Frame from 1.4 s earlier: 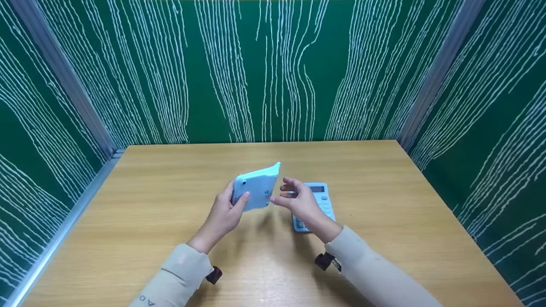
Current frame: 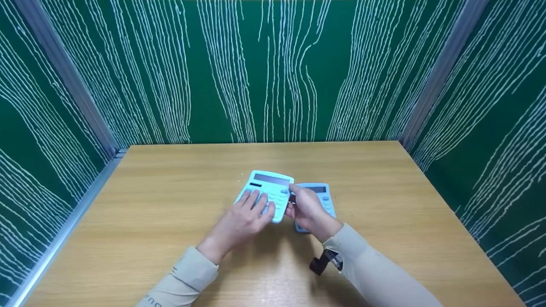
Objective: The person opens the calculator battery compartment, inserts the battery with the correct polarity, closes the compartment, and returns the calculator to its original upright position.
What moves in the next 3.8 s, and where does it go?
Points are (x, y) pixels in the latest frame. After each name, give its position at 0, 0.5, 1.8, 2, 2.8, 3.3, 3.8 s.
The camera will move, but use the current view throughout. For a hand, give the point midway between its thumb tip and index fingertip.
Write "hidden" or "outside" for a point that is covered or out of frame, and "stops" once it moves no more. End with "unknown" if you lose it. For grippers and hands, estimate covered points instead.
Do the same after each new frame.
light blue calculator: (266, 195) (269, 198) (265, 203) (262, 205) (257, 205) stops
left hand: (280, 208) (285, 213) (257, 196) (254, 197) (248, 200) stops
right hand: (297, 184) (300, 184) (295, 182) (292, 185) (288, 187) (285, 191) (286, 194)

